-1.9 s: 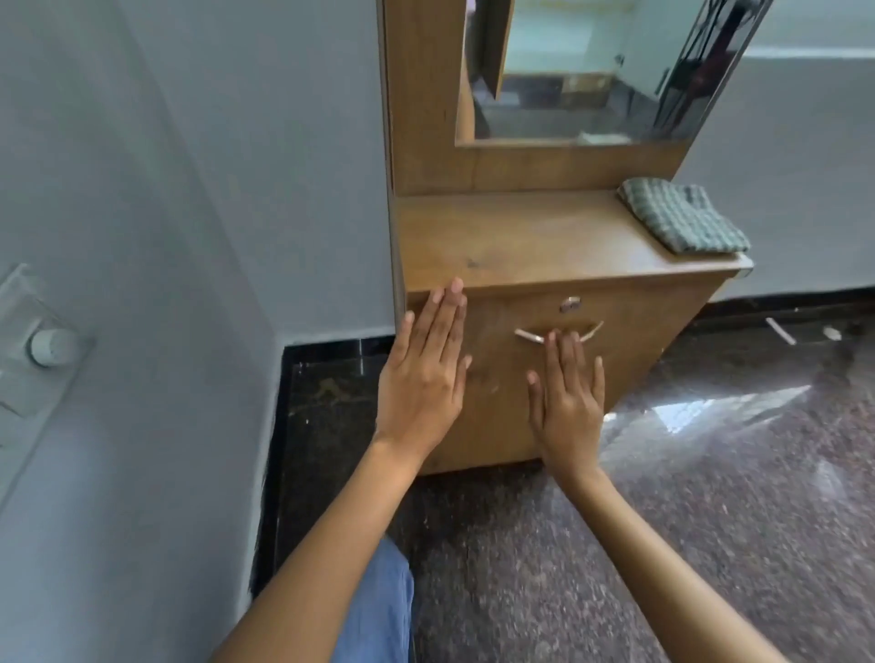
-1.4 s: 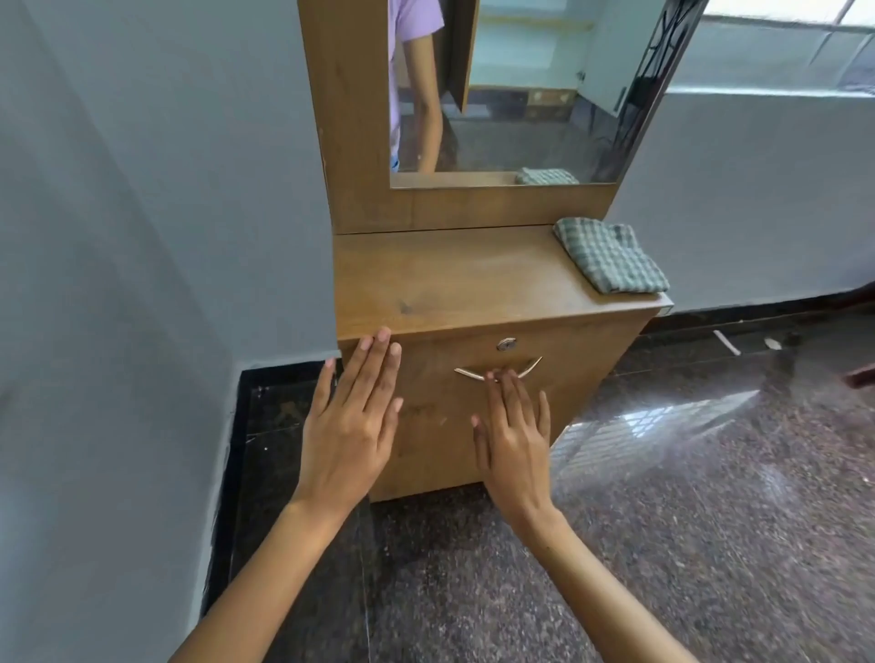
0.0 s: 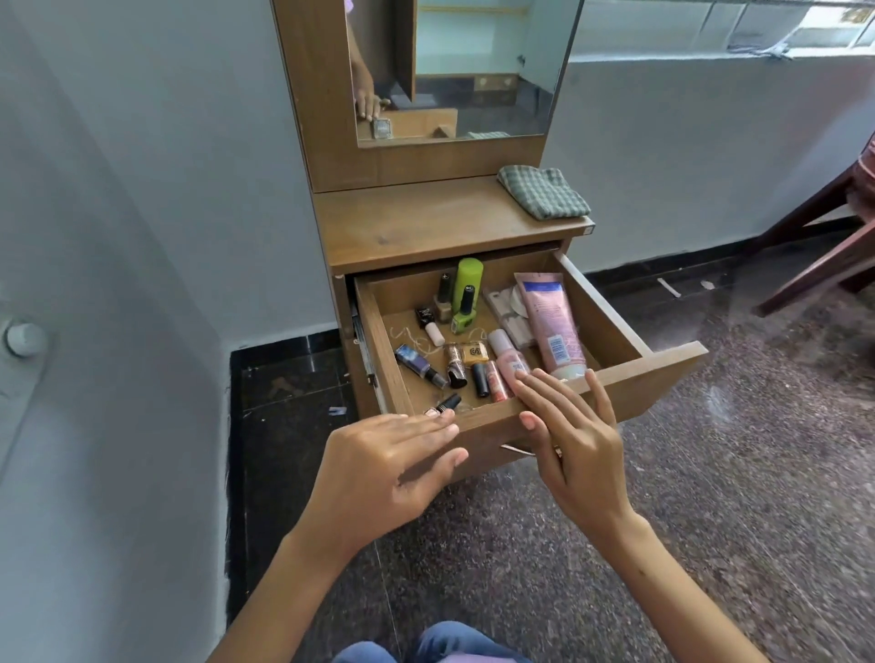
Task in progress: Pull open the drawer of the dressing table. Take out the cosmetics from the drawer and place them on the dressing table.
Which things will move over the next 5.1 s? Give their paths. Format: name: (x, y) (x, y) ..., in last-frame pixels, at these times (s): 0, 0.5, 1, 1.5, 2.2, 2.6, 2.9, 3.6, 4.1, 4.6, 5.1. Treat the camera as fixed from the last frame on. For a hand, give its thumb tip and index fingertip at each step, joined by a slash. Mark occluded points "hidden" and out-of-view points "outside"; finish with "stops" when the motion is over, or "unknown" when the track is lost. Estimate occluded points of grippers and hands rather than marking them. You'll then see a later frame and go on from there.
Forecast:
small purple spray bottle: (417, 364) (417, 364) (424, 360) (433, 350) (359, 208) (357, 204) (356, 203) (347, 186) (332, 176) (330, 174) (327, 170)
dark nail polish with pale pink cap: (431, 327) (431, 327) (431, 327) (429, 322) (427, 316) (419, 315) (428, 277) (382, 190) (368, 195) (373, 173) (353, 168)
left hand: (466, 456)/(463, 431) (398, 331)/(404, 309) (435, 335)/(436, 324) (438, 349)/(440, 331) (366, 211)/(358, 204) (366, 209)/(356, 200) (366, 214)/(356, 205) (359, 205)/(349, 190) (343, 197)/(334, 183) (340, 192)/(328, 180) (336, 191)/(326, 182)
right hand: (532, 405)/(514, 379) (443, 294)/(439, 296) (448, 310)/(452, 317) (459, 291)/(455, 300) (438, 315)/(443, 322) (439, 312)/(439, 326) (429, 263)/(424, 258) (376, 202)/(380, 166) (366, 203)/(368, 178) (368, 200)/(369, 178) (352, 200)/(352, 177)

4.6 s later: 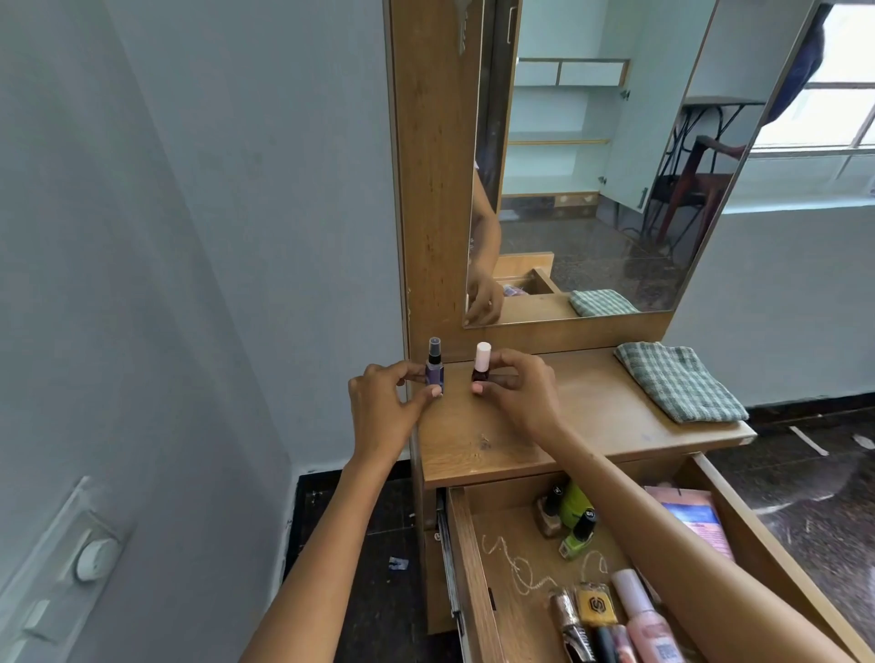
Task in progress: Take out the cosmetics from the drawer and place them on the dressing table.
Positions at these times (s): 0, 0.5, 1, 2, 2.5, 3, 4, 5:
dark nail polish with pale pink cap: (481, 366) (459, 360) stops
green nail polish with black cap: (578, 535) (578, 535) (578, 535) (578, 535) (551, 538) (505, 435) (470, 412) (468, 406)
beige nail polish with black cap: (550, 511) (550, 511) (550, 511) (550, 511) (550, 511) (550, 511) (551, 470) (486, 357)
left hand: (442, 381)/(430, 365) (437, 377)/(427, 366) (436, 378)/(426, 365) (534, 524)/(530, 507) (574, 557)/(553, 479) (530, 467)/(510, 412) (492, 430)/(466, 404) (487, 425)/(464, 398)
right hand: (471, 387)/(474, 365) (452, 385)/(456, 361) (454, 384)/(458, 360) (588, 523)/(593, 509) (574, 521)/(562, 502) (573, 452)/(572, 431) (564, 450)/(554, 426) (478, 369)/(484, 347)

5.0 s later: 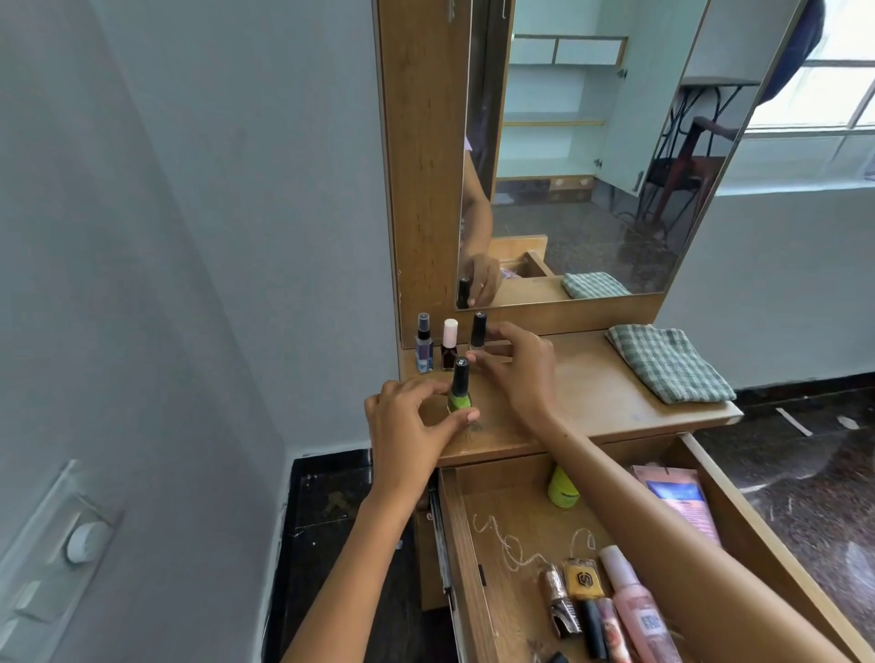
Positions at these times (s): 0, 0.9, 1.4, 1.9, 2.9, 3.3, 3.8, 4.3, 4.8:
green nail polish with black cap: (459, 388) (503, 368) (497, 342) stops
rose-gold nail polish: (559, 601) (559, 601) (559, 601) (559, 601) (546, 526) (515, 470) (473, 422) (451, 388) (444, 382)
yellow nail polish with black cap: (587, 597) (587, 597) (587, 597) (587, 597) (587, 597) (587, 597) (586, 604) (577, 599) (530, 463)
left hand: (478, 407)/(455, 380) (484, 414)/(470, 380) (473, 429)/(461, 396) (517, 546)/(514, 523) (552, 532)/(535, 479) (541, 485)/(527, 444) (499, 432)/(477, 404) (473, 399)/(448, 374) (464, 390)/(440, 374)
right hand: (470, 352)/(475, 330) (500, 367)/(506, 359) (501, 342)/(513, 332) (580, 645)/(545, 576) (557, 534)/(544, 502) (569, 481)/(570, 451) (586, 587)/(550, 574) (576, 571)/(559, 567) (538, 471)/(530, 450)

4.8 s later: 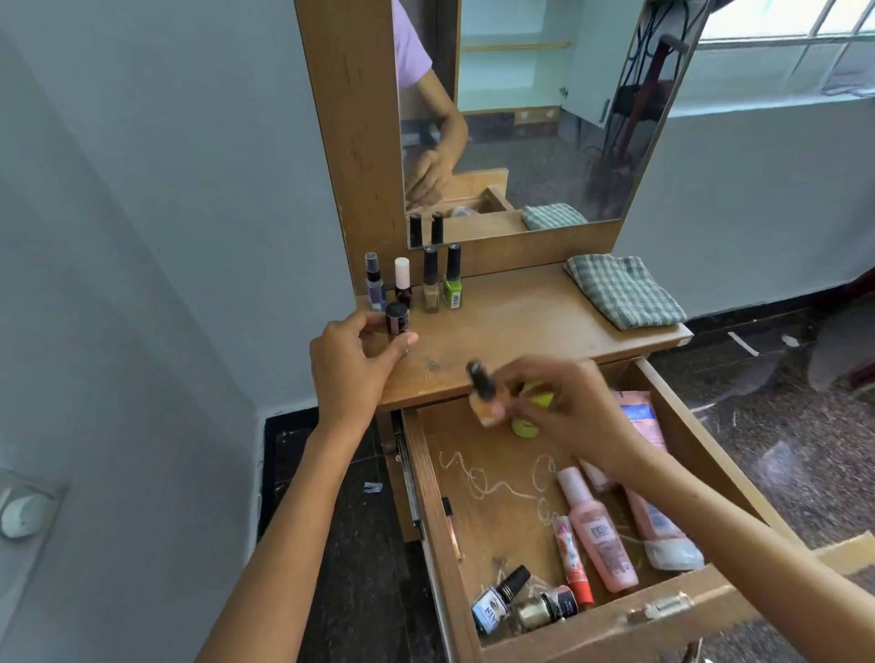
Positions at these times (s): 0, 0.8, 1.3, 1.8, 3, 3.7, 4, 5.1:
rose-gold nail polish: (398, 324) (385, 314) stops
yellow nail polish with black cap: (485, 396) (419, 306) stops
slim peach lipstick with black base: (451, 526) (451, 526) (451, 526) (467, 543) (445, 304) stops
blue nail polish with black cap: (498, 601) (498, 601) (498, 601) (498, 601) (498, 601) (498, 601) (501, 578) (416, 362)
gold nail polish with black cap: (544, 608) (544, 608) (544, 608) (544, 608) (544, 608) (544, 608) (544, 608) (539, 591)
left hand: (418, 330)/(394, 316) (401, 327)/(383, 321) (401, 395)/(386, 372) (429, 451)/(427, 436) (443, 396)/(441, 378) (528, 538)/(515, 513) (492, 518)/(497, 501) (436, 356)/(419, 335)
right hand: (495, 404)/(486, 384) (408, 313)/(430, 310) (454, 429)/(454, 424) (479, 525)/(475, 519) (439, 321)/(448, 313) (550, 481)/(545, 476) (550, 495)/(541, 491) (530, 570)/(516, 551)

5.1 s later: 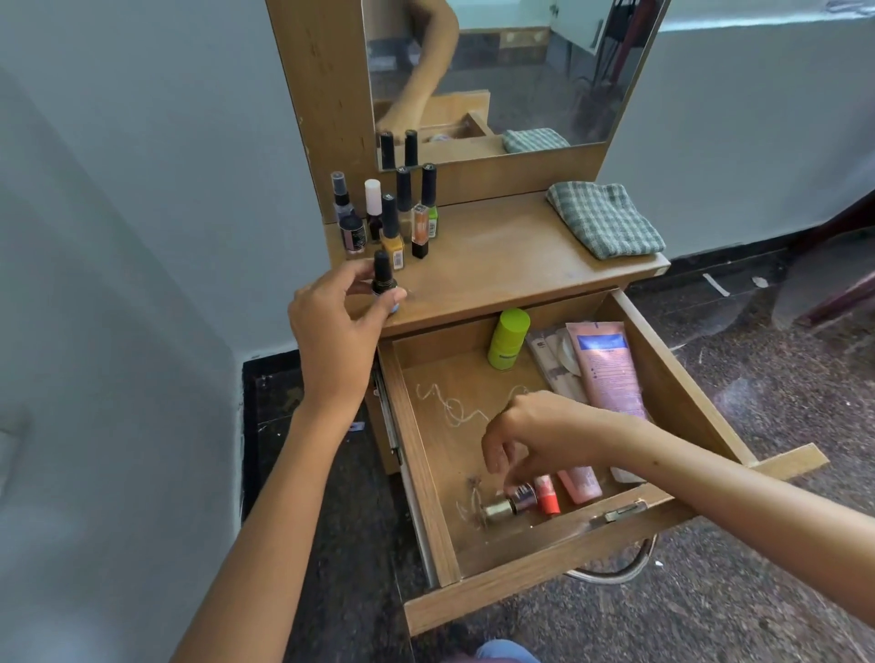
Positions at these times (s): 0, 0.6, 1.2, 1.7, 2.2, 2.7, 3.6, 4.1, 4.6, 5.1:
blue nail polish with black cap: (386, 282) (364, 263) (355, 256) (351, 260) (351, 261) (352, 251) stops
gold nail polish with black cap: (510, 504) (453, 356) (414, 251) (398, 251) (390, 258) stops
pink lip balm tube with red cap: (545, 492) (545, 492) (545, 492) (545, 492) (545, 492) (545, 492) (508, 432) (446, 343) (371, 286) (357, 277)
pink bottle with white cap: (580, 481) (580, 481) (580, 481) (580, 481) (580, 481) (580, 481) (580, 481) (571, 438) (489, 246) (431, 217)
left hand: (410, 281)/(391, 260) (388, 273)/(364, 260) (375, 268)/(355, 256) (374, 269)/(346, 255) (372, 270)/(347, 262) (369, 289)/(338, 268) (506, 425)/(512, 408) (470, 353)/(446, 334) (393, 285)/(361, 269) (381, 282)/(359, 261)
right hand: (502, 487)/(489, 471) (463, 387)/(460, 362) (409, 264)/(411, 236) (386, 257)/(394, 233) (381, 268)/(396, 235) (425, 289)/(438, 260) (559, 383)/(562, 378) (542, 424)/(555, 412) (482, 288)/(497, 235) (430, 250)/(451, 197)

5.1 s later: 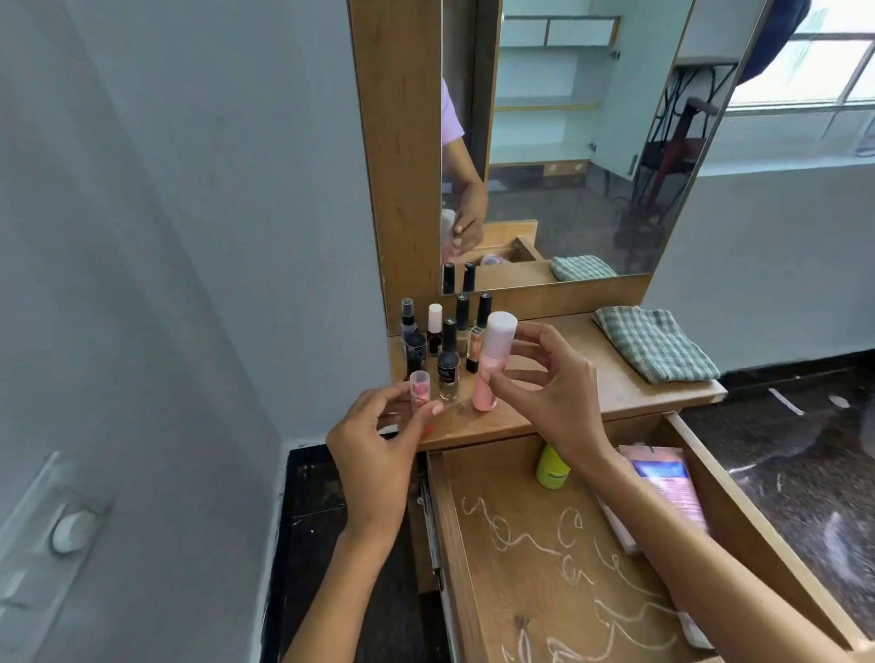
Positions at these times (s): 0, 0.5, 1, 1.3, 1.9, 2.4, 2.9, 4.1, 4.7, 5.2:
pink bottle with white cap: (494, 362) (479, 374) (466, 383) stops
lime green deodorant bottle: (554, 466) (554, 466) (554, 466) (554, 466) (554, 466) (572, 471) (568, 416) (492, 363) stops
large pink lotion tube: (667, 496) (667, 496) (667, 496) (667, 496) (667, 496) (667, 496) (667, 496) (667, 496) (632, 511) (625, 421)
left hand: (440, 402)/(421, 382) (438, 415)/(418, 398) (437, 420)/(417, 399) (437, 420)/(417, 401) (462, 482)/(437, 467) (546, 523)/(540, 505) (566, 444)/(537, 404) (533, 479)/(513, 440) (523, 483)/(508, 433) (517, 482)/(509, 437)
right hand: (485, 373)/(506, 327) (470, 395)/(487, 354) (457, 425)/(470, 384) (458, 425)/(469, 388) (577, 448)/(582, 432) (551, 488)/(572, 457) (557, 410)/(576, 392) (571, 379)/(574, 372) (629, 537)/(641, 485) (578, 459)/(636, 389)

